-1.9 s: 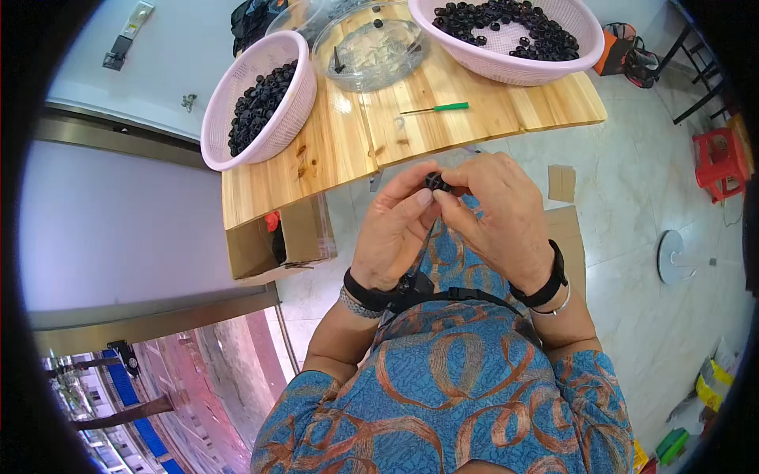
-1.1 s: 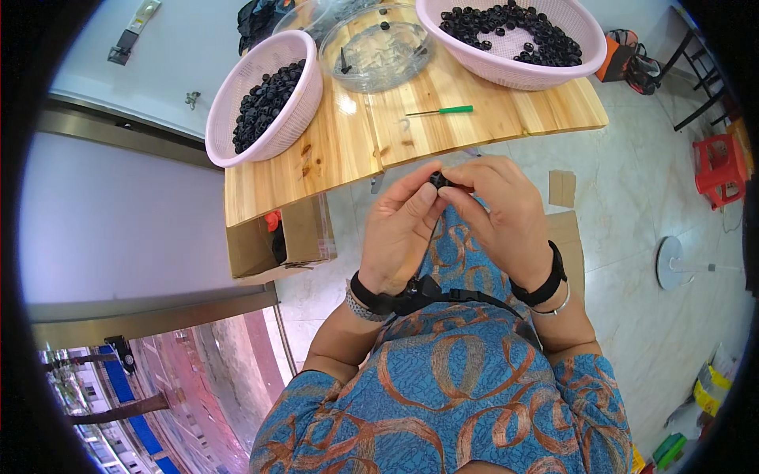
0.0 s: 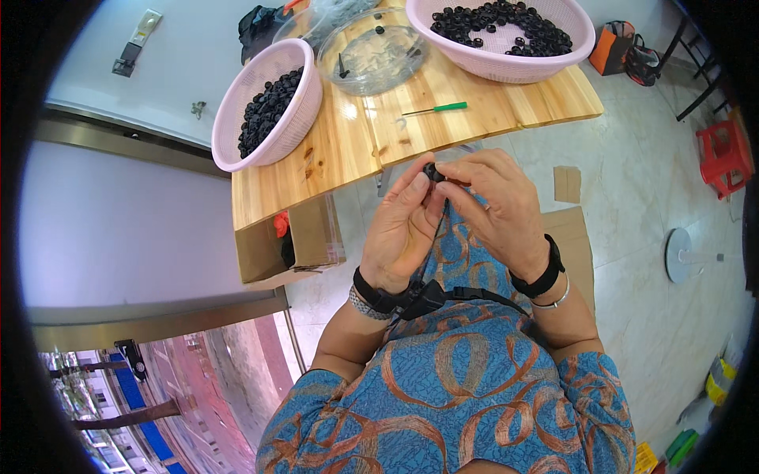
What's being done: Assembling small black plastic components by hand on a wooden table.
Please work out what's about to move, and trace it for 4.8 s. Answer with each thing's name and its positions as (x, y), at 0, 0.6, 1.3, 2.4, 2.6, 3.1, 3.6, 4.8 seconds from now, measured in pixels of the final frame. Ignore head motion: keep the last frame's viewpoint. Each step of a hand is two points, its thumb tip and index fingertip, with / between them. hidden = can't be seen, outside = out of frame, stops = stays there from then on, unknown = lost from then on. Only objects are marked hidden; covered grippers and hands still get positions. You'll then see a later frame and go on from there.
black plastic cup-shaped housing: (431, 171) (432, 173) (432, 177) (430, 182) (434, 180) (445, 181) (466, 177) (425, 168)
black plastic round cap: (438, 175) (439, 175) (439, 179) (441, 183) (453, 177) (488, 162) (486, 174) (459, 174)
left hand: (414, 180)/(426, 156) (411, 181)/(429, 159) (420, 186)/(426, 161) (429, 198)/(425, 169) (433, 195)/(428, 164) (437, 195)/(438, 167) (469, 189)/(472, 163) (415, 180)/(421, 156)
right hand: (451, 191)/(453, 170) (451, 187)/(454, 169) (454, 194)/(454, 173) (454, 198)/(450, 174) (463, 189)/(454, 168) (500, 168)/(485, 156) (501, 171)/(484, 169) (465, 182)/(470, 165)

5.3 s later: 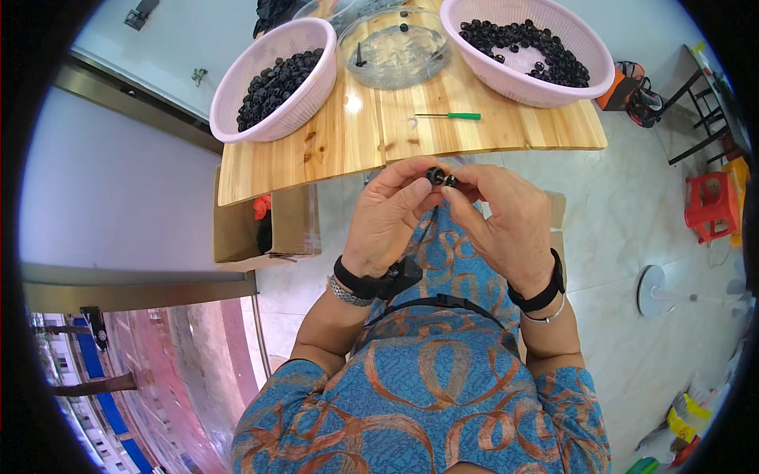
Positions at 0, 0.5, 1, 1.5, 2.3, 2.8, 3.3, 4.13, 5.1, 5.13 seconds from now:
black plastic cup-shaped housing: (435, 175) (439, 177) (443, 180) (444, 182) (446, 198) (449, 187) (436, 174) (435, 173) (278, 78) (270, 72)
black plastic round cap: (449, 180) (451, 183) (450, 183) (449, 184) (451, 199) (453, 188) (440, 174) (438, 173) (280, 77) (273, 71)
left hand: (421, 183)/(430, 160) (425, 183)/(433, 165) (431, 189)/(436, 168) (436, 195)/(438, 172) (427, 200)/(440, 187) (430, 194)/(444, 180) (421, 174)/(434, 161) (419, 167)/(431, 141) (274, 86)/(277, 70) (265, 81)/(267, 66)
right hand: (455, 194)/(461, 177) (458, 192)/(467, 181) (462, 195)/(471, 185) (461, 197)/(467, 189) (452, 221)/(470, 194) (452, 209)/(471, 186) (442, 197)/(453, 172) (443, 184)/(433, 155) (457, 147)/(445, 113) (464, 144)/(453, 110)

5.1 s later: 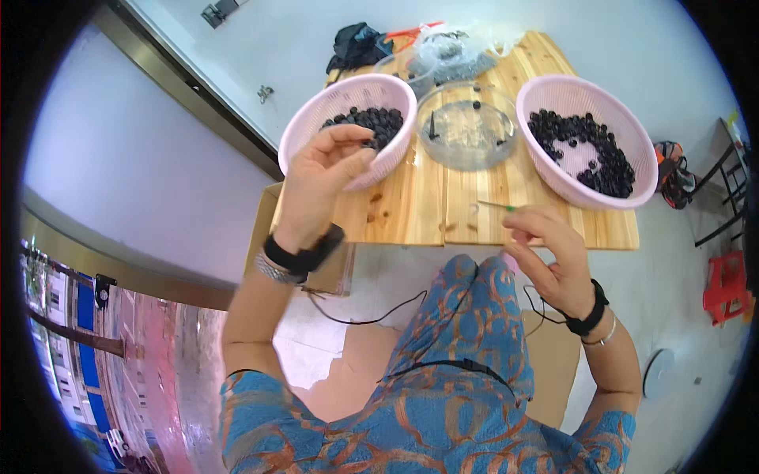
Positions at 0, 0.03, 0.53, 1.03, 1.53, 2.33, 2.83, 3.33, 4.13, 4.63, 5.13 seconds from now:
black plastic round cap: hidden hidden hidden hidden hidden (394, 245) (400, 238) (410, 208) (480, 230) (495, 239) (492, 225)
small metal spring: hidden hidden hidden hidden hidden hidden hidden (452, 104) (479, 222) (497, 234) (491, 221)
left hand: (365, 153)/(369, 136) (355, 144)/(359, 127) (387, 64)/(389, 62) (408, 85)/(410, 81) (406, 66)/(408, 62) (386, 245)/(394, 237) (389, 239)/(400, 232) (398, 215)/(406, 202) (466, 238)/(473, 219) (484, 245)/(491, 226) (476, 229)/(487, 215)
right hand: (516, 249)/(514, 220) (523, 248)/(521, 219) (579, 219)/(581, 188) (597, 207)/(597, 180) (566, 159)/(563, 139) (470, 127)/(467, 127) (471, 129)/(470, 126) (458, 104)/(457, 104) (494, 225)/(488, 218) (507, 245)/(504, 234) (560, 206)/(556, 179)

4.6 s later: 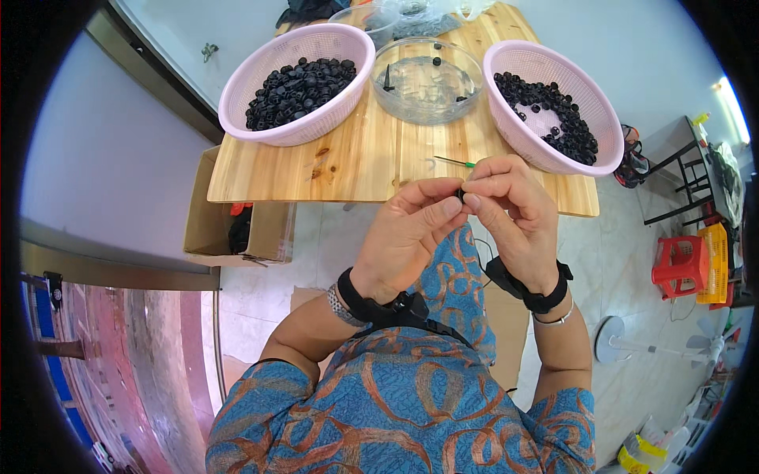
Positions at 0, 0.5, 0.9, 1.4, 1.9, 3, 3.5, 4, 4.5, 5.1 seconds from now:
black plastic round cap: (460, 196) (453, 181) (445, 198) (440, 201) (447, 162) (451, 196) (462, 211) (467, 218) (487, 203) (457, 205)
small metal spring: (463, 190) (452, 177) (448, 194) (442, 197) (448, 157) (455, 199) (462, 214) (463, 216) (485, 199) (451, 203)
black plastic cup-shaped housing: hidden hidden hidden hidden (475, 176) (447, 208) (456, 221) (459, 227) (447, 210) (434, 194)
left hand: (447, 202)/(454, 181) (436, 184)/(448, 170) (432, 199)/(443, 187) (429, 206)/(439, 189) (436, 171)/(446, 152) (429, 199)/(442, 184) (441, 205)/(456, 200) (446, 211)/(462, 211) (432, 202)/(449, 199) (420, 199)/(431, 182)
right hand: (475, 201)/(472, 190) (533, 164)/(528, 136) (578, 134)/(576, 130) (559, 132)/(558, 130) (493, 175)/(491, 165) (462, 207)/(463, 193) (468, 223)/(468, 202) (469, 229)/(472, 208) (484, 217)/(485, 198) (462, 217)/(469, 200)

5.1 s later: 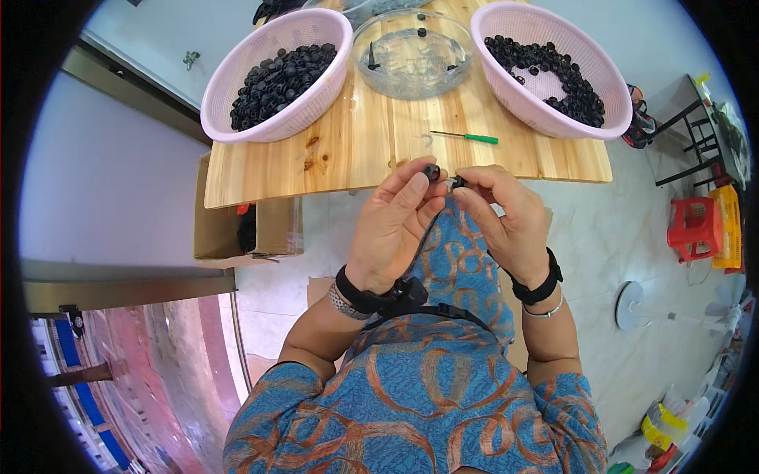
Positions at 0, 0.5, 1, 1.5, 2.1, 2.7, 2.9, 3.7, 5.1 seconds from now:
black plastic round cap: (458, 182) (451, 186) (451, 188) (451, 191) (452, 194) (453, 201) (454, 201) (462, 227) hidden
black plastic cup-shaped housing: (432, 173) (429, 176) (431, 182) (438, 186) (445, 192) (447, 198) (447, 198) (457, 227) (258, 6)
left hand: (417, 181)/(428, 161) (412, 183)/(425, 164) (415, 190)/(425, 165) (423, 195)/(431, 172) (428, 201)/(435, 176) (432, 207)/(436, 182) (435, 210)/(439, 185) (443, 226)/(451, 210) (247, 10)/outside
right hand: (465, 195)/(470, 176) (458, 198)/(463, 179) (457, 201)/(464, 184) (463, 210)/(470, 196) (460, 210)/(466, 193) (463, 216)/(464, 199) (464, 220)/(463, 203) (465, 248)/(475, 221) (481, 202)/(480, 180)

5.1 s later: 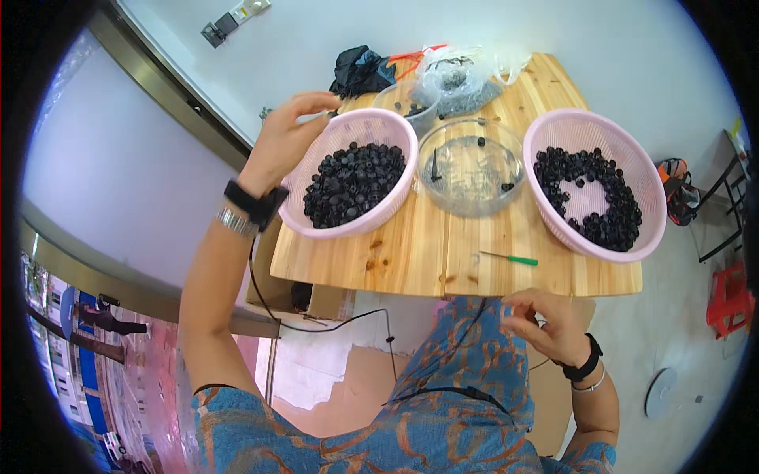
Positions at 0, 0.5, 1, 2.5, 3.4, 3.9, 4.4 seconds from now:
black plastic round cap: hidden hidden hidden hidden (399, 204) (470, 168) (472, 166)
left hand: (323, 118)/(334, 105) (408, 119)/(405, 116) (413, 109)/(407, 107) (409, 86)/(413, 80) (387, 207)/(401, 188) (459, 161)/(475, 161) (465, 160)/(473, 153)
right hand: (510, 323)/(512, 304) (511, 324)/(512, 307) (512, 314)/(513, 297) (459, 183)/(457, 177) (457, 140)/(458, 139) (472, 142)/(473, 147) (482, 135)/(485, 139)

